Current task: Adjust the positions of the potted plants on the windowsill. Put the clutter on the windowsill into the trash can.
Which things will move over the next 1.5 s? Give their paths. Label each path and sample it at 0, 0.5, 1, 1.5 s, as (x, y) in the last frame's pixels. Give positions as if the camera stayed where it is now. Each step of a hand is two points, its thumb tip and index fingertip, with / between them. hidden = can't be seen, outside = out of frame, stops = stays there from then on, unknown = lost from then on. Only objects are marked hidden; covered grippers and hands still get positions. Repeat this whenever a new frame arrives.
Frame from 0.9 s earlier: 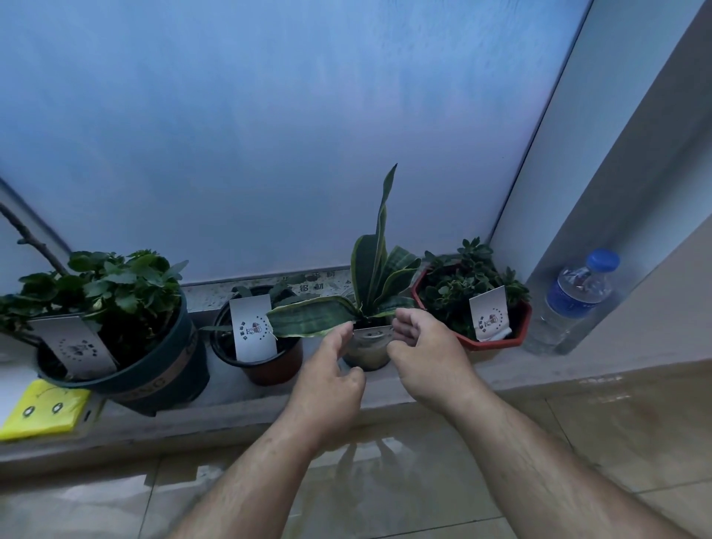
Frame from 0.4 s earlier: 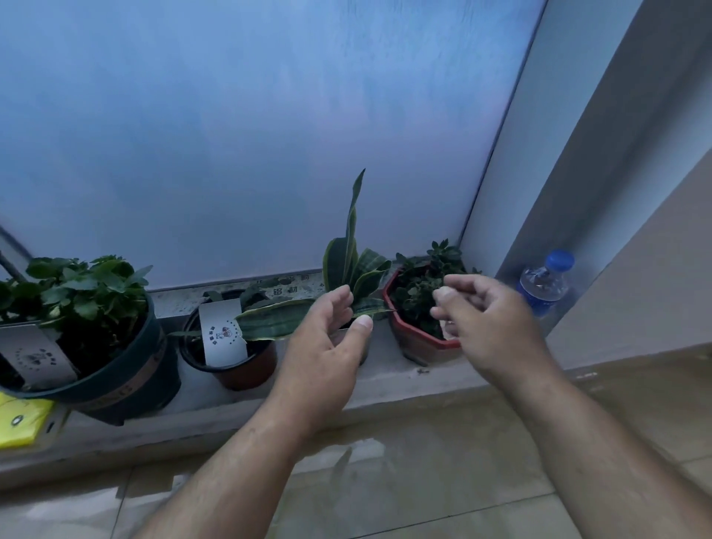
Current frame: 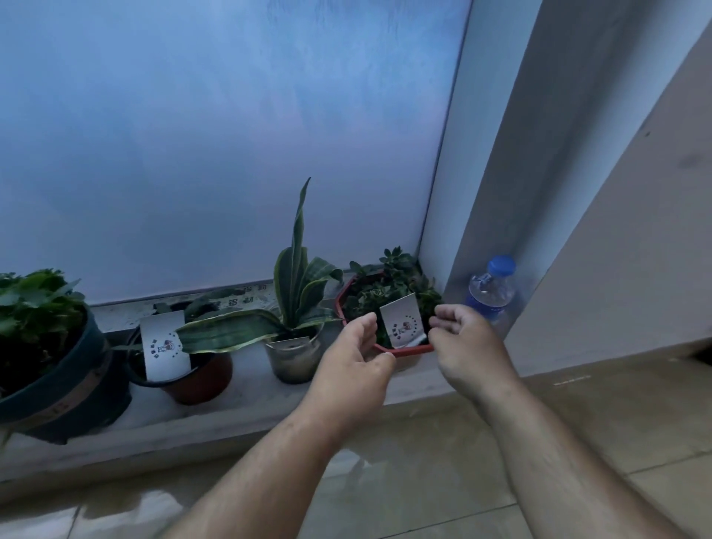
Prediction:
clear water bottle with blue cap: (488, 296) (488, 296) (488, 296) (475, 309)
left hand: (386, 354)/(376, 311) (393, 358)/(417, 322) (385, 354)/(373, 301) (319, 320)/(318, 277)
right hand: (433, 329)/(433, 306) (428, 333)/(423, 315) (460, 307)/(457, 295) (480, 283)/(487, 263)

